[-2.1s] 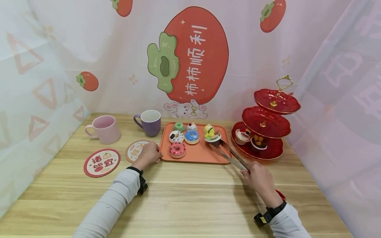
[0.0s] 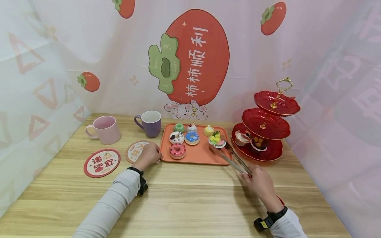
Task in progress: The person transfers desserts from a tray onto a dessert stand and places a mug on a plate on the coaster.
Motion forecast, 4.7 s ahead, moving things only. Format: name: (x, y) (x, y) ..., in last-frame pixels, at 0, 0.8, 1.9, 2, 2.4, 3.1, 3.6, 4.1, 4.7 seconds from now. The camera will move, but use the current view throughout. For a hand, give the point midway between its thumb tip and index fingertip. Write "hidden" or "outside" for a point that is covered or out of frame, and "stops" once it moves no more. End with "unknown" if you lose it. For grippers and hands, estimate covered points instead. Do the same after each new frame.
metal serving tongs: (235, 159) (247, 167) (266, 177) (269, 179) (277, 181) (293, 179) (295, 173) (294, 166) (289, 158)
fruit tart in white cup: (217, 141) (230, 145) (248, 152) (251, 153) (259, 152) (276, 152) (280, 147) (279, 144) (277, 140)
right hand: (242, 174) (256, 183) (275, 196) (278, 196) (287, 198) (301, 197) (301, 189) (300, 180) (294, 172)

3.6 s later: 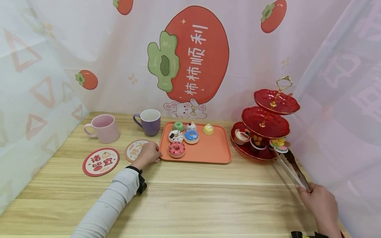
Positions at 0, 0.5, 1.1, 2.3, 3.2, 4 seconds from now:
metal serving tongs: (295, 171) (293, 164) (289, 156) (284, 153) stops
fruit tart in white cup: (279, 145) (279, 143) (277, 139) hidden hidden (271, 140)
right hand: (301, 187) (299, 179) (293, 171) (286, 168) stops

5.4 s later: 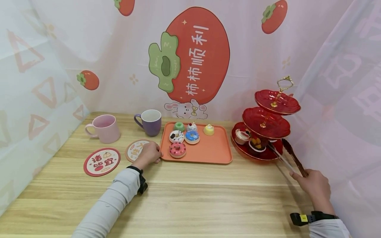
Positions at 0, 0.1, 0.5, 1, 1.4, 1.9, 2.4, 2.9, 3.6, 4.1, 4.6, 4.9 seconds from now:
metal serving tongs: (289, 159) (289, 160) (291, 163) (293, 166) (294, 168) (288, 167) (276, 164) (260, 163) (240, 165) (225, 165) (214, 164) (209, 163)
right hand: (296, 174) (296, 175) (297, 178) (300, 182) (302, 184) (297, 184) (286, 182) (269, 180) (249, 179) (236, 180) (225, 179) (220, 178)

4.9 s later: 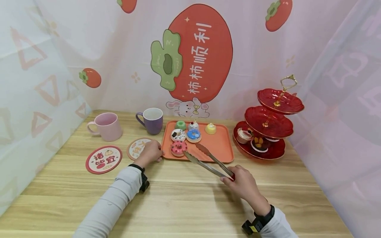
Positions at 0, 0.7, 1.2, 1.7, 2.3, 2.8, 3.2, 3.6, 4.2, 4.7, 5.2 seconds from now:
metal serving tongs: (211, 163) (201, 159) (198, 159) (198, 158) (200, 158) (207, 158) (215, 154) (227, 148) (248, 141) (259, 135) (267, 132)
pink frosted donut: (179, 148) (179, 148) (179, 147) (179, 147) (180, 147) (186, 145) (194, 139) (207, 131) (230, 120) (242, 114) (251, 112)
right hand: (221, 177) (210, 173) (208, 174) (208, 174) (209, 172) (217, 175) (225, 171) (237, 165) (257, 157) (268, 152) (275, 149)

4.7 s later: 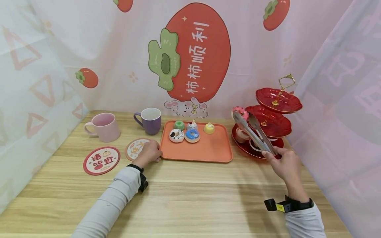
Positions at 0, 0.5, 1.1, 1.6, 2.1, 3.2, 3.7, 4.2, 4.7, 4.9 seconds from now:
metal serving tongs: (258, 135) (265, 132) (270, 128) (270, 127) (269, 128) (268, 130) (269, 130) (264, 129) (251, 134) (250, 133)
pink frosted donut: (240, 114) (249, 111) (255, 111) (254, 113) (253, 114) (253, 118) stops
right hand: (267, 151) (273, 148) (277, 146) (276, 144) (276, 146) (276, 148) (276, 148) (272, 148) (260, 151) (258, 150)

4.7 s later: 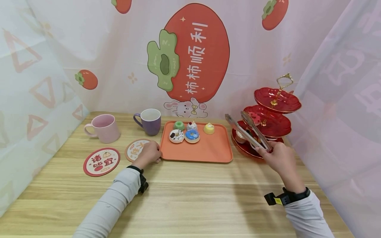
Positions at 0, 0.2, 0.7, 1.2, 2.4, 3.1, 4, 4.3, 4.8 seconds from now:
metal serving tongs: (251, 134) (250, 133) (235, 139) (223, 147) (208, 148) (208, 148) (210, 149) (212, 149) (219, 149)
blue frosted donut: (192, 136) (192, 136) (192, 136) (192, 136) (192, 136) (192, 135) (194, 135) (195, 136) (200, 134)
right hand: (259, 151) (258, 149) (244, 154) (231, 162) (216, 162) (215, 161) (217, 163) (219, 163) (226, 164)

